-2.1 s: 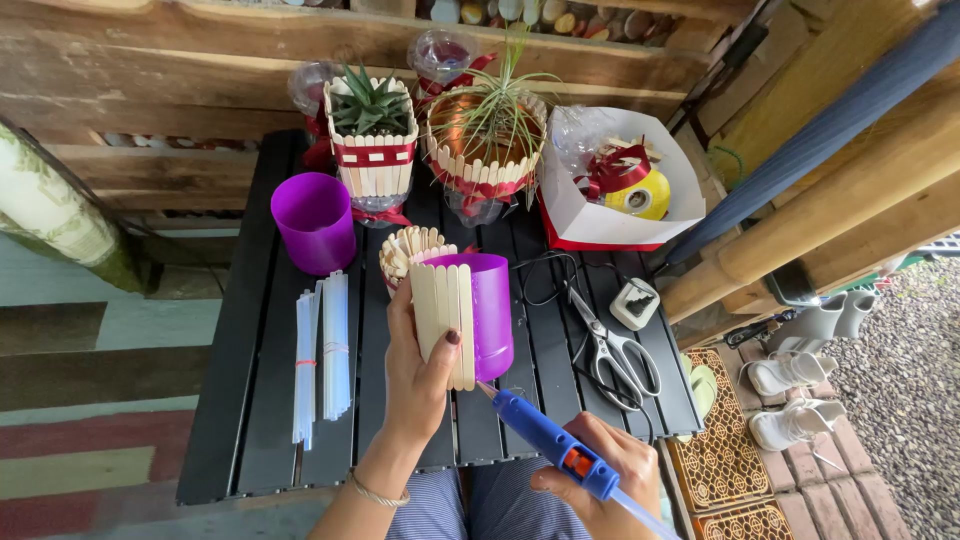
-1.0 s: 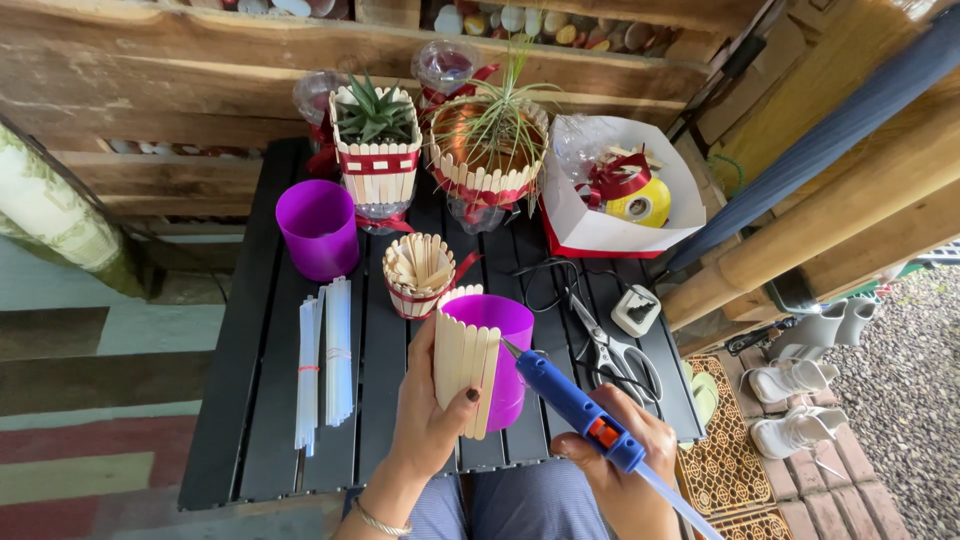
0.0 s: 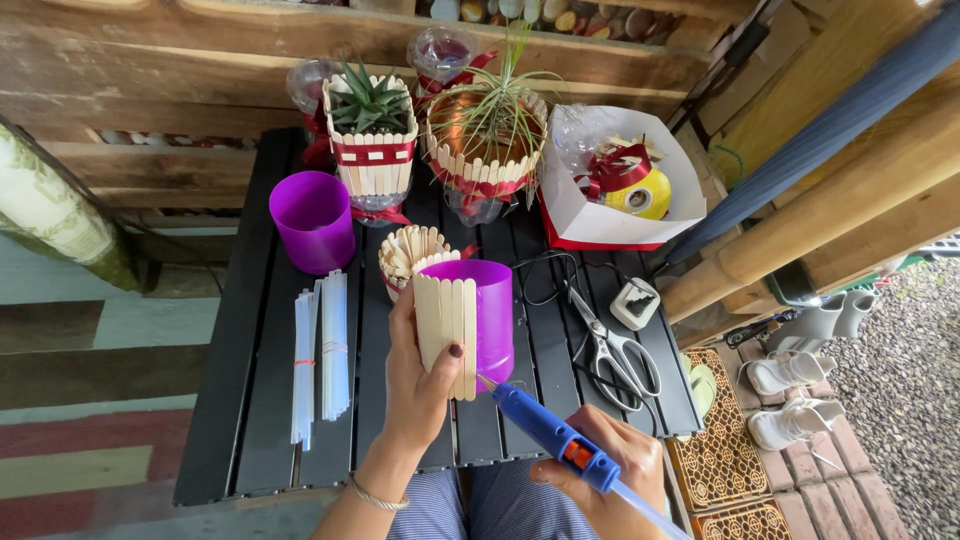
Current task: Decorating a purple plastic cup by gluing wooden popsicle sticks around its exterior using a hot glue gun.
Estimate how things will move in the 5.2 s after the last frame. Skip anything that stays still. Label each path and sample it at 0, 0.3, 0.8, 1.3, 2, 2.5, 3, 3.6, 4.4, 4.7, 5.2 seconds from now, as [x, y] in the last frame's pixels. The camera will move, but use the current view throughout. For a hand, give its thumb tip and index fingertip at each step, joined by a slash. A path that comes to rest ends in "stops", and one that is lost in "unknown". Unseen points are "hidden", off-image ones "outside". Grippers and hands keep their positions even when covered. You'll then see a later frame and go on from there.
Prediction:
purple cup partly covered with popsicle sticks: [465, 322] [463, 323] [454, 373] [458, 377] [462, 378] [462, 377] [464, 372] [475, 346] [468, 346] stops
blue hot glue gun: [552, 435] [574, 435] [526, 317] [509, 313] [551, 353] stops
wooden popsicle stick: hidden hidden hidden hidden hidden hidden [544, 254] [548, 395] [492, 355] stops
left hand: [457, 347]/[421, 283] [452, 349]/[419, 283] [450, 396]/[418, 337] [456, 396]/[425, 342] [456, 398]/[430, 337] [458, 390]/[432, 336] [459, 391]/[429, 333] [467, 357]/[434, 296] [472, 362]/[423, 295] [481, 362]/[425, 294] [483, 368]/[426, 299]
right hand: [531, 469]/[568, 455] [556, 471]/[565, 457] [513, 333]/[538, 349] [509, 344]/[529, 315] [459, 240]/[446, 239] [450, 227]/[444, 233] [605, 250]/[602, 242] [570, 339]/[559, 328] [502, 305]/[498, 294] [496, 301]/[493, 292] [496, 299]/[485, 294]

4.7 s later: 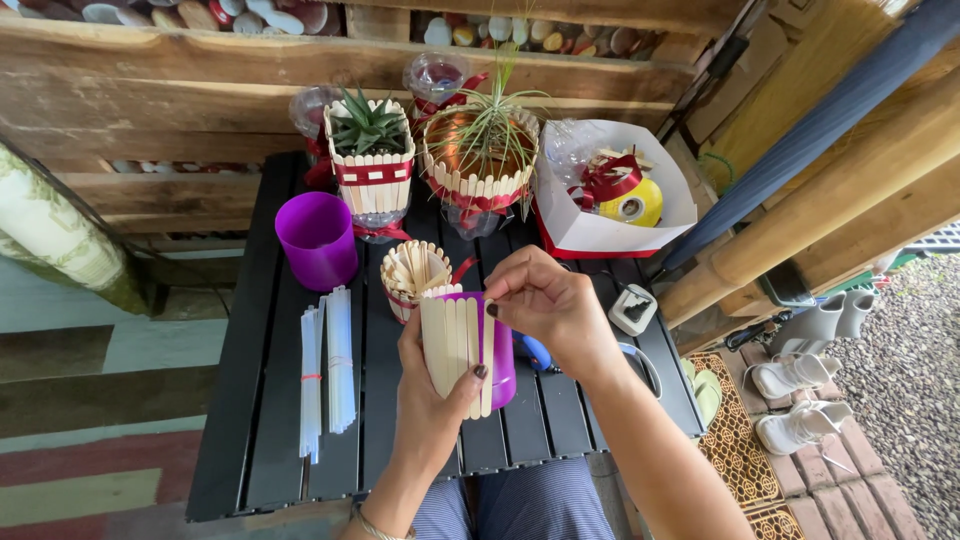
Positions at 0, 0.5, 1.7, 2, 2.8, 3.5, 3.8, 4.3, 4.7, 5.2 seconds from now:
purple cup partly covered with popsicle sticks: [466, 353] [467, 355] [472, 356] [475, 355] [478, 358] [470, 355] [458, 346] [486, 357] [502, 360] [488, 368]
wooden popsicle stick: [487, 360] [485, 361] [487, 365] [488, 363] [495, 366] [491, 365] [469, 351] [499, 368] [515, 370] [490, 383]
left hand: [480, 368]/[425, 305] [483, 374]/[426, 309] [486, 378]/[431, 309] [487, 377]/[434, 310] [493, 392]/[439, 311] [485, 391]/[429, 307] [465, 377]/[424, 311] [492, 392]/[450, 314] [510, 373]/[476, 318] [493, 398]/[453, 321]
right hand: [493, 308]/[489, 299] [492, 307]/[482, 302] [507, 296]/[485, 288] [500, 311]/[480, 299] [503, 313]/[486, 303] [493, 359]/[495, 340] [498, 335]/[495, 270] [494, 421]/[512, 344] [505, 425]/[526, 349] [490, 458]/[519, 356]

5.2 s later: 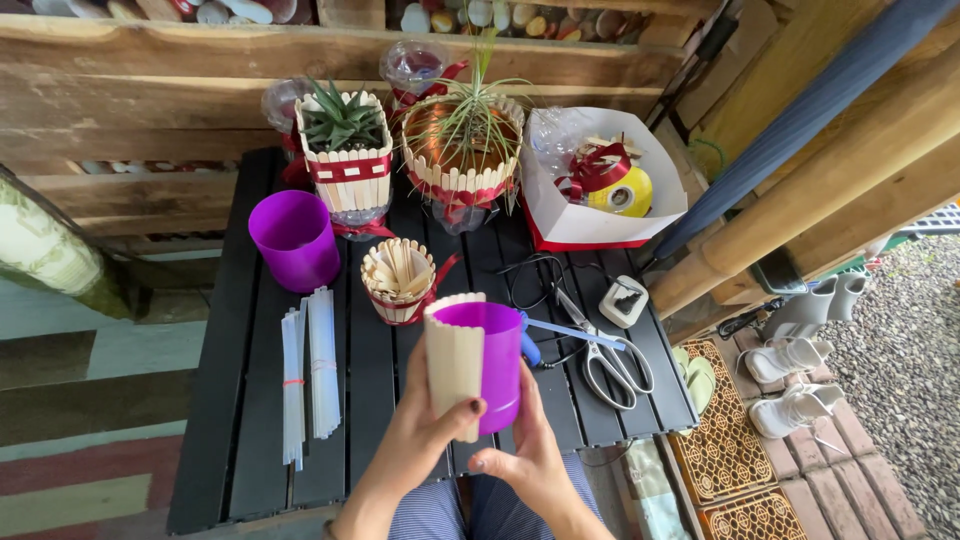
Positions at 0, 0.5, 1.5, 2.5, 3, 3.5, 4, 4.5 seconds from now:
purple cup partly covered with popsicle sticks: [474, 368] [409, 376] [451, 358] [460, 364] stops
blue hot glue gun: [530, 345] [495, 319] [544, 411] [540, 412] [541, 411] [537, 411] [540, 410] [545, 413]
wooden popsicle stick: [477, 382] [401, 398] [455, 373] [467, 384] stops
left hand: [480, 399]/[437, 320] [404, 410]/[384, 341] [447, 382]/[418, 318] [457, 395]/[423, 324] stops
right hand: [478, 461]/[508, 353] [506, 341]/[513, 335] [541, 432]/[530, 404] [534, 441]/[527, 423] [533, 440]/[535, 409] [532, 439]/[528, 417] [533, 439]/[540, 410] [539, 446]/[545, 399]

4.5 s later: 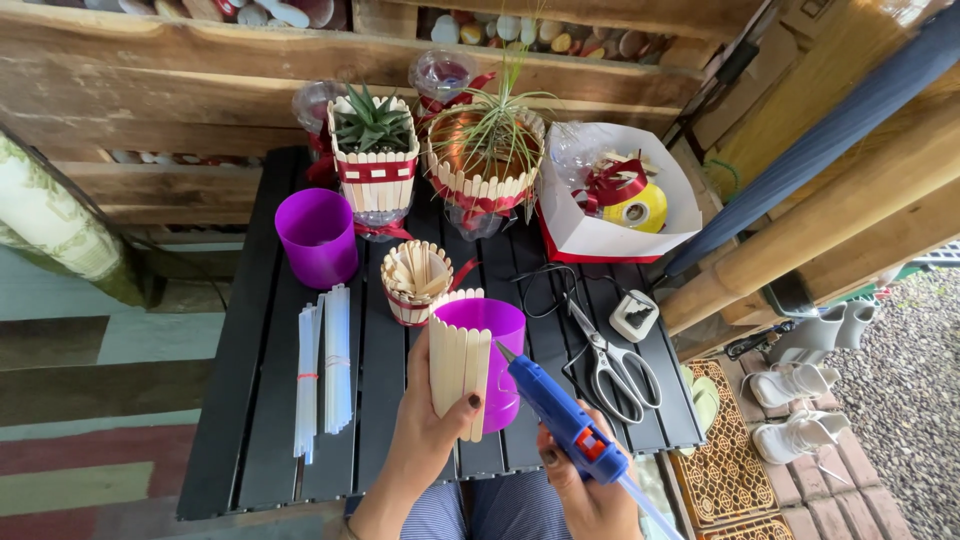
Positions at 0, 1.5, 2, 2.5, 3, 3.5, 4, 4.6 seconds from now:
purple cup partly covered with popsicle sticks: [477, 363] [468, 335] [476, 350] [474, 354] [468, 339] [465, 329] stops
blue hot glue gun: [566, 417] [549, 447] [562, 421] [562, 411] [550, 440] [550, 454] stops
wooden popsicle stick: [483, 384] [472, 351] [484, 370] [482, 373] [474, 356] [472, 344] [471, 335] [476, 337]
left hand: [477, 395]/[442, 322] [466, 362]/[426, 300] [473, 381]/[438, 306] [473, 382]/[434, 310] [468, 368]/[428, 299] [465, 355]/[423, 293] [461, 345]/[419, 285] [467, 346]/[425, 283]
right hand: [549, 454]/[556, 408] [538, 476]/[557, 438] [544, 451]/[555, 440] [547, 440]/[561, 427] [537, 472]/[555, 454] [537, 483]/[556, 450] stops

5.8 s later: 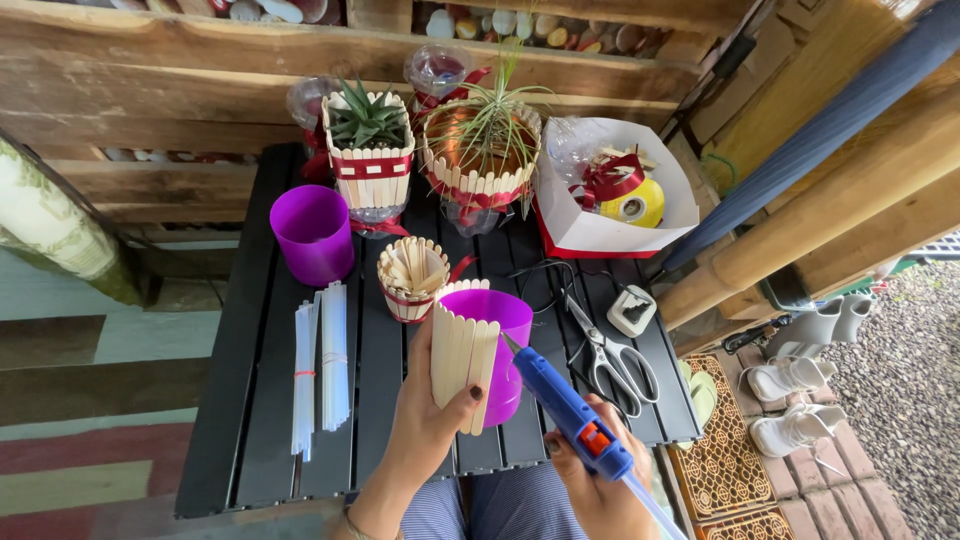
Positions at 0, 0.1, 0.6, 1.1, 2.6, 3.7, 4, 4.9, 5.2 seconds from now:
purple cup partly covered with popsicle sticks: [480, 355] [479, 356] [474, 354] [476, 355] [469, 335] [478, 348] [477, 346] [475, 332] [471, 322]
blue hot glue gun: [571, 411] [570, 411] [579, 409] [570, 407] [556, 431] [573, 404] [573, 403] [559, 436] [555, 443]
wooden popsicle stick: [486, 376] [485, 377] [480, 373] [483, 374] [475, 352] [484, 369] [484, 367] [484, 348] [480, 337]
left hand: [479, 386]/[444, 309] [478, 386]/[444, 310] [471, 383]/[442, 312] [476, 384]/[443, 311] [467, 362]/[429, 293] [477, 379]/[443, 304] [476, 377]/[444, 302] [475, 359]/[436, 291] [470, 347]/[429, 284]
right hand: [555, 440]/[570, 420] [553, 438]/[569, 420] [563, 439]/[578, 404] [555, 437]/[563, 417] [543, 464]/[562, 429] [560, 436]/[562, 420] [561, 431]/[575, 398] [546, 464]/[566, 444] [539, 470]/[560, 444]

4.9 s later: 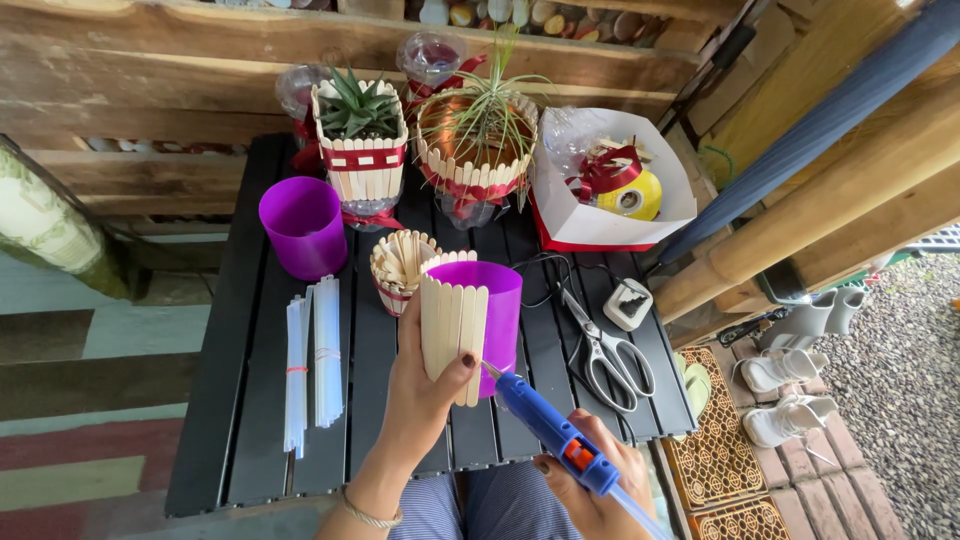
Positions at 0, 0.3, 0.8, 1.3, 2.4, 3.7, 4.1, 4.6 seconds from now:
purple cup partly covered with popsicle sticks: [470, 328] [466, 318] [464, 312] [468, 303] [465, 306] [471, 336] [467, 326] [462, 313]
blue hot glue gun: [555, 432] [551, 439] [565, 439] [551, 439] [550, 441] [560, 390] [553, 404] [544, 427]
wooden popsicle stick: [478, 345] [475, 333] [473, 325] [477, 315] [475, 319] [480, 356] [476, 348] [471, 326]
left hand: [470, 356]/[430, 286] [464, 344]/[423, 279] [464, 335]/[421, 270] [471, 325]/[424, 263] [466, 330]/[426, 267] [474, 365]/[432, 290] [471, 357]/[427, 285] [465, 338]/[418, 276]
right hand: [542, 461]/[562, 440] [535, 466]/[556, 440] [547, 468]/[547, 434] [536, 460]/[548, 446] [534, 462]/[547, 450] [541, 415]/[558, 395] [537, 429]/[552, 410] [533, 452]/[551, 440]

